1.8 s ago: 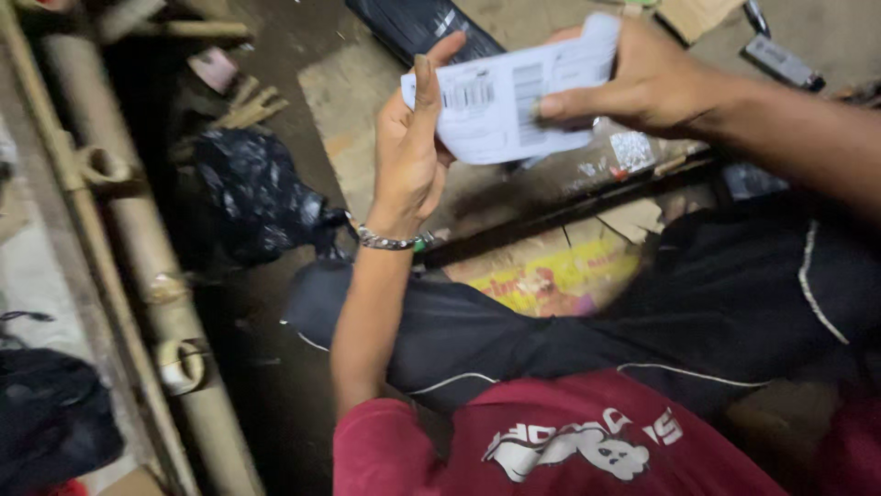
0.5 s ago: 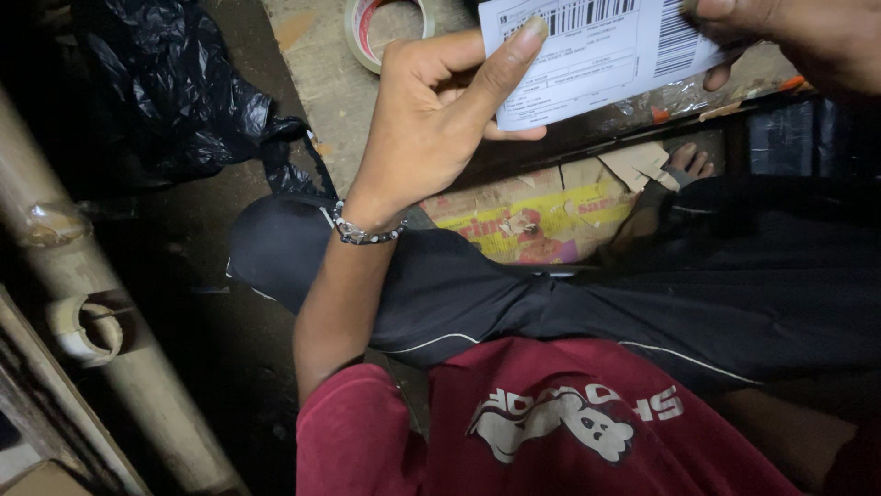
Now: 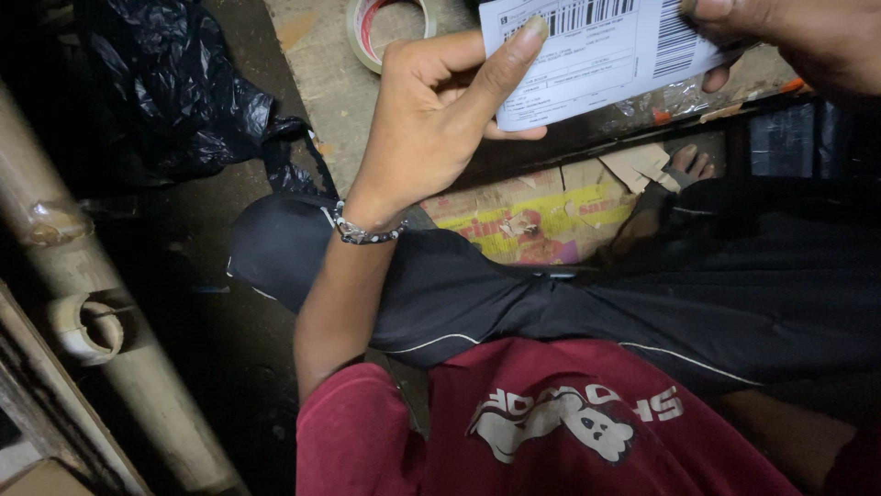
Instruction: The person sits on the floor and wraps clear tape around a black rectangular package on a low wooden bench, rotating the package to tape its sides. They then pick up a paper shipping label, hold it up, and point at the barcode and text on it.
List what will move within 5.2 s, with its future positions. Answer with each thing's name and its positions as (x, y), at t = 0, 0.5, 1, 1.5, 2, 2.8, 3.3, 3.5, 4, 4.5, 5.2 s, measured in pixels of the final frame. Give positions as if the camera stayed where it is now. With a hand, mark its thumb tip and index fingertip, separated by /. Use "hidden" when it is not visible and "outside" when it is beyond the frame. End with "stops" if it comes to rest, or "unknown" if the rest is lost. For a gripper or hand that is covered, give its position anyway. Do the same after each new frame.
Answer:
white paper shipping label: (626, 48) (628, 46) (629, 45) (629, 44) (626, 31) (607, 17) (575, 14) (574, 15) (576, 12) stops
left hand: (526, 48)/(557, 42) (528, 50)/(557, 39) (528, 50)/(557, 39) (528, 50)/(557, 39) (503, 35)/(532, 33) (481, 15)/(506, 11) (442, 1)/outside (441, 3)/outside (444, 3)/outside outside outside
right hand: (692, 22)/(673, 31) (695, 14)/(677, 23) (697, 10)/(676, 19) (695, 8)/(675, 23) (710, 10)/(697, 27) (699, 9)/outside (683, 20)/(695, 27) (683, 16)/(699, 25) (682, 15)/(691, 18) (690, 13)/(696, 14) (690, 2)/outside

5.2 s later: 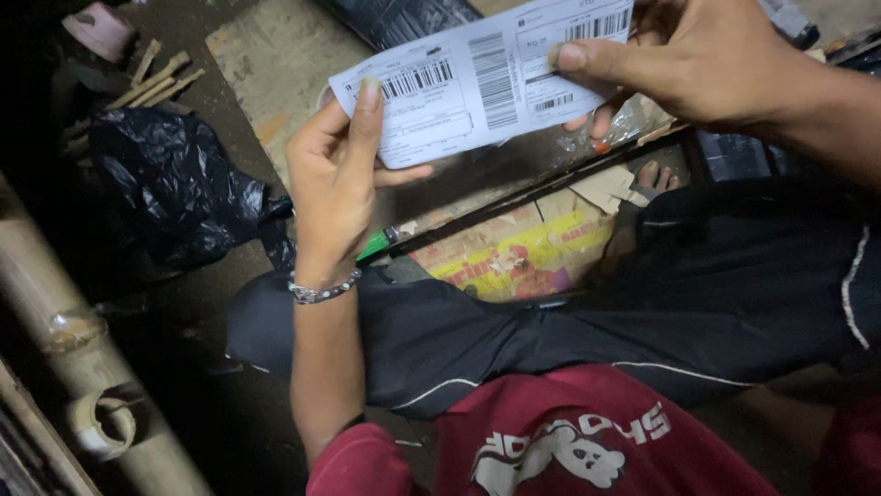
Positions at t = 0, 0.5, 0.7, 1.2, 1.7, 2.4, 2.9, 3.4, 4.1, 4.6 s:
white paper shipping label: (486, 83) (487, 71) (487, 75) (493, 133) (232, 45) (357, 74) (324, 160) (429, 164) (447, 166) (450, 158)
light blue utility knife: hidden (511, 135) (511, 135) (511, 135) (511, 135) (515, 124) (520, 147) (554, 166) (426, 133) (449, 121)
left hand: (368, 93)/(395, 78) (298, 101)/(429, 72) (297, 110)/(417, 75) (446, 166)/(416, 96) (263, 91)/(199, 57) (370, 118)/(325, 62) (333, 200)/(311, 160) (440, 199)/(420, 168) (470, 195)/(442, 154) (462, 191)/(441, 142)
right hand: (571, 66)/(569, 52) (574, 57)/(570, 41) (571, 60)/(567, 44) (557, 108)/(545, 94) (642, 66)/(636, 25) (545, 128)/(558, 94) (548, 159)/(556, 119) (621, 140)/(637, 127) (450, 157)/(449, 143) (474, 141)/(477, 127)

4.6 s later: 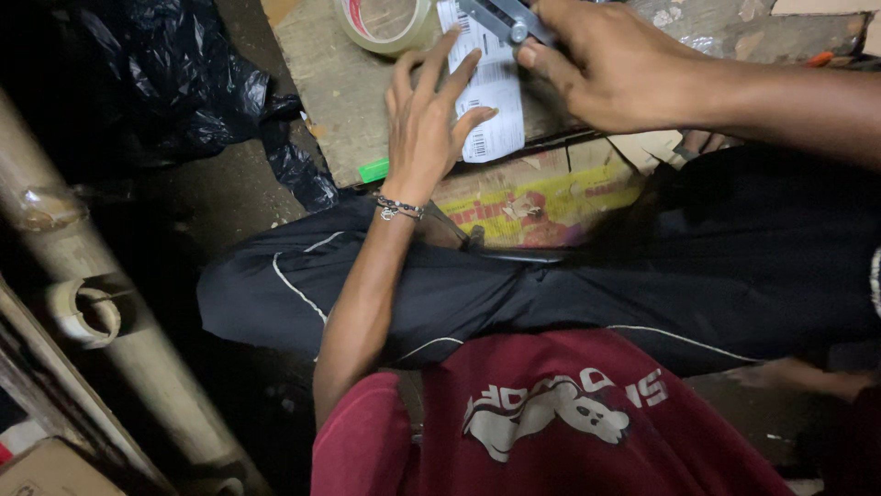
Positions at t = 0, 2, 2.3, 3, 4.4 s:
white paper shipping label: (485, 76) (494, 117) (490, 92) (457, 46) (490, 52)
light blue utility knife: (507, 19) (470, 107) (503, 105) (556, 137) (605, 69)
left hand: (491, 118)/(477, 53) (482, 112)/(452, 105) (481, 102)/(446, 59) (431, 62)/(432, 33) (450, 74)/(457, 39)
right hand: (522, 57)/(527, 39) (563, 123)/(542, 94) (573, 127)/(551, 85) (568, 161)/(520, 72) (621, 72)/(534, 20)

